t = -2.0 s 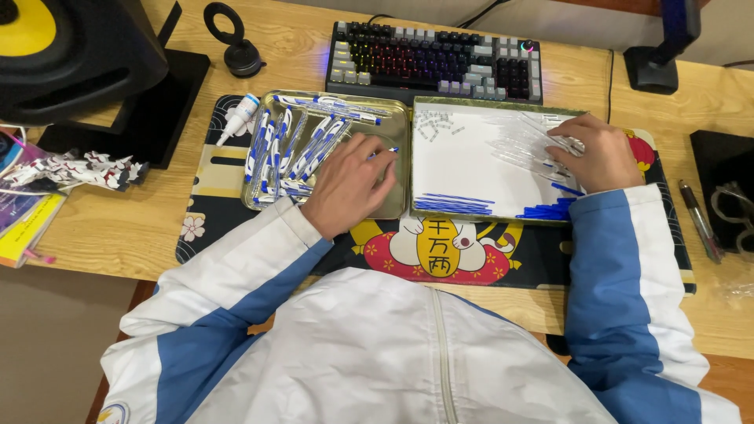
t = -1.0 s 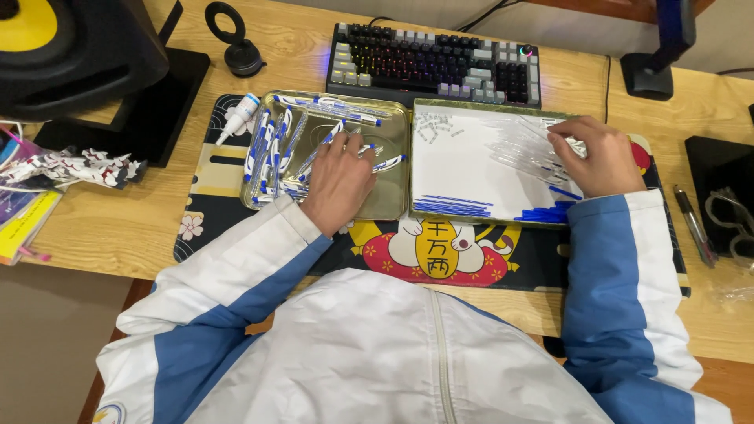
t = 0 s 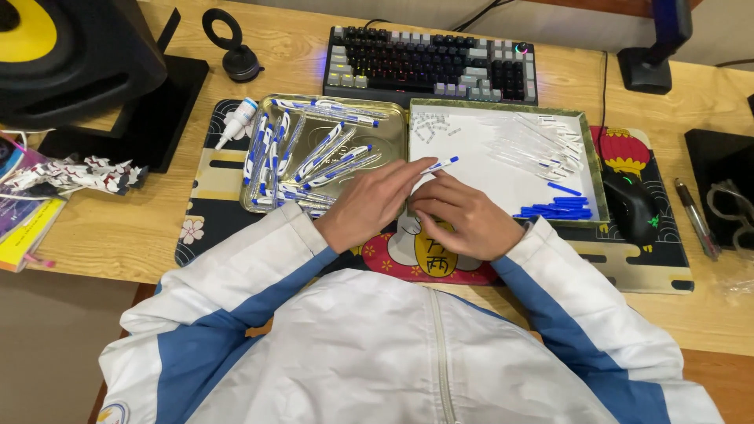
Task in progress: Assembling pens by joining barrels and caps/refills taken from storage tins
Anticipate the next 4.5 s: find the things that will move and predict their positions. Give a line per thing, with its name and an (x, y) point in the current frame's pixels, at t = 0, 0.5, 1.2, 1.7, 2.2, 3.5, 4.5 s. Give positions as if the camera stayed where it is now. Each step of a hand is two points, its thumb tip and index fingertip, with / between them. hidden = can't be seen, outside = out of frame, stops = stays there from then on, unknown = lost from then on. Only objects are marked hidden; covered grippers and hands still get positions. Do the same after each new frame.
short blue pen tube: hidden hidden hidden hidden (465, 162) (488, 162) (565, 204)
left hand: (412, 180)/(436, 160) (406, 175)/(424, 155) (407, 180)/(425, 156) (405, 189)/(428, 153) (415, 180)/(442, 159) (412, 189)/(433, 168) (414, 194)/(432, 175)
right hand: (417, 217)/(412, 210) (411, 218)/(408, 211) (404, 220)/(404, 219) (403, 214)/(409, 219) (477, 151)/(466, 157) (507, 166)/(507, 155) (573, 209)/(556, 200)

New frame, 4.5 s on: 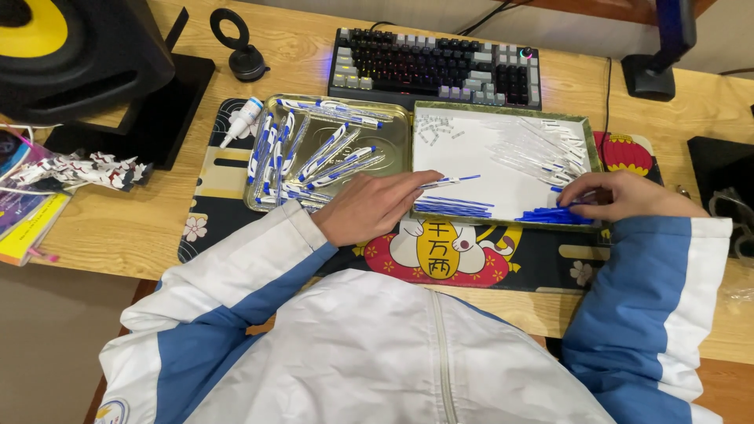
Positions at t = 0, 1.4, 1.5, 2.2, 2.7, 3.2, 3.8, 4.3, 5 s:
left hand: (418, 196)/(437, 177) (417, 198)/(438, 180) (417, 198)/(438, 180) (416, 198)/(436, 180) (416, 196)/(436, 179) (414, 195)/(434, 178) (412, 197)/(438, 177) (411, 194)/(426, 192) (407, 194)/(429, 188)
right hand: (576, 214)/(559, 205) (558, 190)/(560, 213) (557, 191)/(559, 210) (555, 211)/(550, 210) (558, 214)/(554, 213) (576, 225)/(570, 220) (525, 188)/(520, 176) (451, 202)/(443, 180) (459, 189)/(452, 182)

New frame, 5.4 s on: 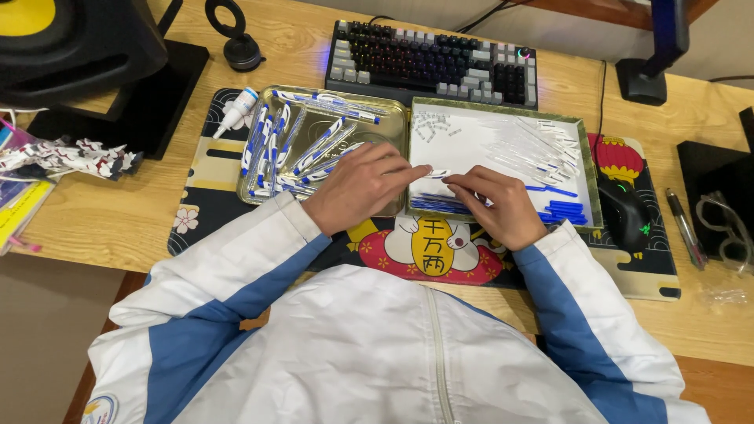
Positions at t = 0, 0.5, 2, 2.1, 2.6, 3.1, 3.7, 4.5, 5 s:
clear pen barrel with white grip: (422, 175) (422, 172) (413, 152) (413, 147) (415, 120) (423, 120) (452, 154) (535, 148) (541, 146)
thin blue pen refill: (455, 181) (440, 202) hidden hidden hidden hidden hidden hidden hidden
left hand: (404, 182)/(426, 172) (406, 179)/(426, 170) (401, 160)/(419, 150) (401, 154)/(419, 145) (412, 125)/(421, 117) (420, 127)/(431, 111) (428, 178)/(436, 150) (412, 188)/(412, 184) (411, 187)/(410, 182)
right hand: (453, 188)/(444, 180) (431, 204)/(426, 196) (424, 216)/(419, 211) (424, 216)/(417, 210) (421, 226)/(413, 210) (427, 206)/(422, 187) (480, 157)/(475, 147) (544, 155)/(545, 144) (548, 152)/(553, 143)

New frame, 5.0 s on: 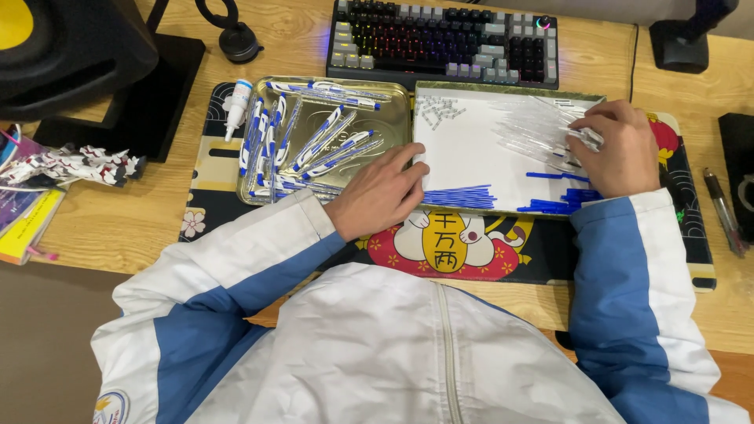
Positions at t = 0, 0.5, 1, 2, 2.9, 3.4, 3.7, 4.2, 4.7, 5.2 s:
clear pen barrel with white grip: (338, 154) (338, 154) (338, 154) (343, 150) (409, 161) (420, 167) (422, 166) (422, 166) (422, 167) (425, 175)
left hand: (421, 183)/(419, 177) (420, 182)/(422, 175) (424, 178)/(426, 166) (341, 150)/(359, 132) (418, 161)/(433, 142) (419, 170)/(441, 145) (414, 174)/(441, 143) (410, 173)/(435, 145) (416, 174)/(434, 150) (418, 180)/(438, 158)
right hand: (571, 136)/(576, 125) (576, 130)/(587, 121) (574, 132)/(584, 122) (582, 124)/(583, 118) (440, 200)/(428, 194) (421, 212)/(414, 206) (413, 215)/(407, 208) (413, 215)/(412, 213) (415, 209)/(420, 211) (427, 199)/(434, 217)

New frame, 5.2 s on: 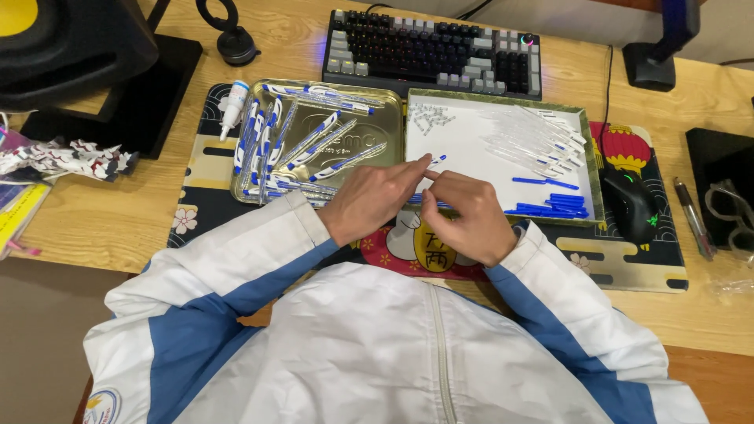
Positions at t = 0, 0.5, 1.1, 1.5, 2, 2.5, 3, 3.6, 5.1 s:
short blue pen tube: hidden hidden (462, 168) (458, 176) (475, 180) (532, 144) (547, 146) (495, 163) (570, 202)
left hand: (412, 180)/(431, 159) (415, 192)/(434, 172) (423, 188)/(444, 170) (421, 184)/(447, 174) (418, 181)/(438, 175) (413, 169)/(427, 152) (414, 171)/(443, 149) (413, 176)/(449, 157) (414, 178)/(445, 160)
right hand: (421, 197)/(427, 215) (417, 203)/(431, 221) (477, 146)/(477, 165) (459, 170)/(457, 193) (482, 185)/(488, 187) (551, 139)/(547, 141) (567, 144)/(564, 141) (509, 162)/(507, 153) (582, 208)/(568, 202)

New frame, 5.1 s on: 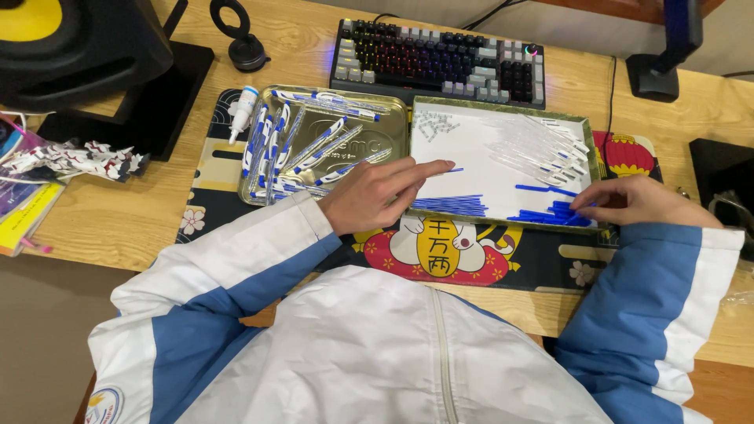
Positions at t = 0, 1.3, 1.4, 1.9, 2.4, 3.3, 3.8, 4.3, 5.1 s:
right hand: (584, 215)/(570, 209) (562, 185)/(554, 175) (557, 187)/(550, 179) (554, 181)/(547, 173) (549, 180)/(549, 170) (545, 168)/(553, 165) (556, 196)/(552, 187) (564, 204)/(556, 194) (561, 192)/(559, 184)

